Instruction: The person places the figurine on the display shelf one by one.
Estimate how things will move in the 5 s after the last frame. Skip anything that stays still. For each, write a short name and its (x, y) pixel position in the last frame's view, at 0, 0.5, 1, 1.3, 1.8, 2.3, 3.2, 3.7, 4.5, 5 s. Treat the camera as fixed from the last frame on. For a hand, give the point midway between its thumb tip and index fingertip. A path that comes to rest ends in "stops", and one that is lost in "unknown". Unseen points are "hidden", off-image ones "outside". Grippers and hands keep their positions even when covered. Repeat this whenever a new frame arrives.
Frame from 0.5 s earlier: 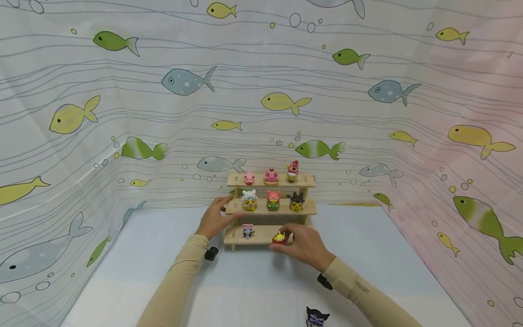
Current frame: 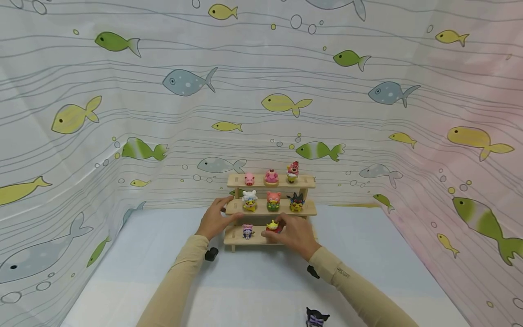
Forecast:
right hand: (265, 231) (262, 230) (262, 229) (262, 229) (263, 227) (274, 221) (307, 278) (310, 297) (311, 318) (312, 316)

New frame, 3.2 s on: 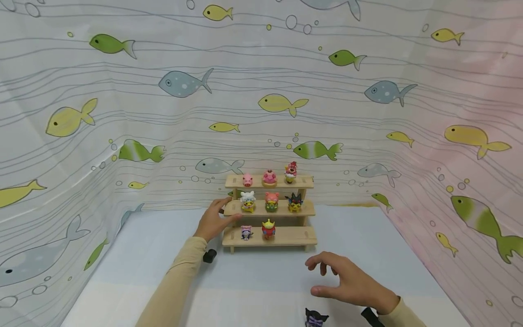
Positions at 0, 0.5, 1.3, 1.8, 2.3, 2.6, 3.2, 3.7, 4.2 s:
black and purple figurine: (315, 319) (315, 319) (315, 319) (315, 318) (315, 315) (314, 301) (310, 265) (307, 243) (298, 231)
right hand: (305, 279) (308, 297) (309, 319) (310, 317) (309, 313) (308, 301) (306, 265) (301, 244) (292, 231)

